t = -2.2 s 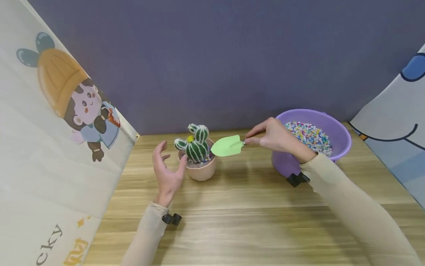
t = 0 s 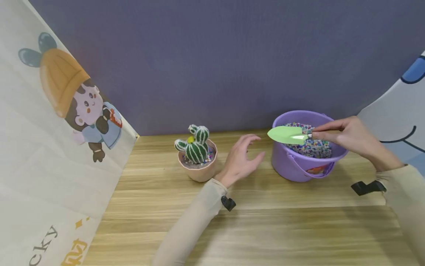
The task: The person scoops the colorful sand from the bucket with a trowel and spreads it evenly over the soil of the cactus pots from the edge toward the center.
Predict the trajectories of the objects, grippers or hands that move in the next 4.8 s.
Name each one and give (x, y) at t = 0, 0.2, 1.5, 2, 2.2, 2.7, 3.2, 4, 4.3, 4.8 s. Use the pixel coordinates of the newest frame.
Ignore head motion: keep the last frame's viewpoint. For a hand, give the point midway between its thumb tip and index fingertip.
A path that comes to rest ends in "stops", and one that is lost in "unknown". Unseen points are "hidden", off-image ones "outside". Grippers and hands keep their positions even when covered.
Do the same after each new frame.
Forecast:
small green trowel: (296, 135) (297, 135) (321, 138) (307, 140) (307, 139) (315, 136) (318, 136) (317, 135) (316, 135) (307, 137)
left hand: (266, 147) (268, 146) (286, 146) stops
right hand: (317, 134) (318, 133) (340, 136) (324, 136) (324, 136) (336, 133) (337, 135) (338, 135) (336, 134) (328, 136)

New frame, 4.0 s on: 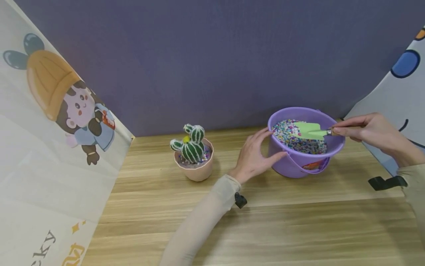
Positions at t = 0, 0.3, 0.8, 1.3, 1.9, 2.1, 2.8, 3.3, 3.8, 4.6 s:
small green trowel: (315, 131) (313, 131) (305, 133) (295, 133) (285, 138) (279, 139) (263, 146) (249, 150) (233, 154) (224, 154)
left hand: (282, 142) (276, 142) (266, 144) (253, 146) (243, 152) (236, 155) (210, 167) (184, 168) (178, 159) (183, 160)
right hand: (336, 130) (333, 129) (326, 131) (317, 132) (306, 136) (300, 137) (283, 143) (268, 147) (251, 151) (236, 151)

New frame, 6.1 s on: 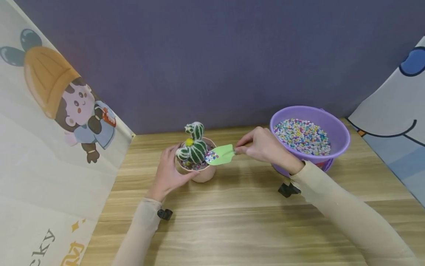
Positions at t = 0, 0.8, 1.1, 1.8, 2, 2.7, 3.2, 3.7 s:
small green trowel: (226, 154) (226, 155) (225, 157) (226, 157) (226, 157) (228, 155) (233, 154) (242, 146)
left hand: (191, 159) (194, 157) (195, 158) (195, 158) (195, 158) (194, 158) (188, 155) (186, 146)
right hand: (237, 150) (237, 151) (235, 153) (237, 152) (238, 152) (242, 151) (248, 149) (260, 144)

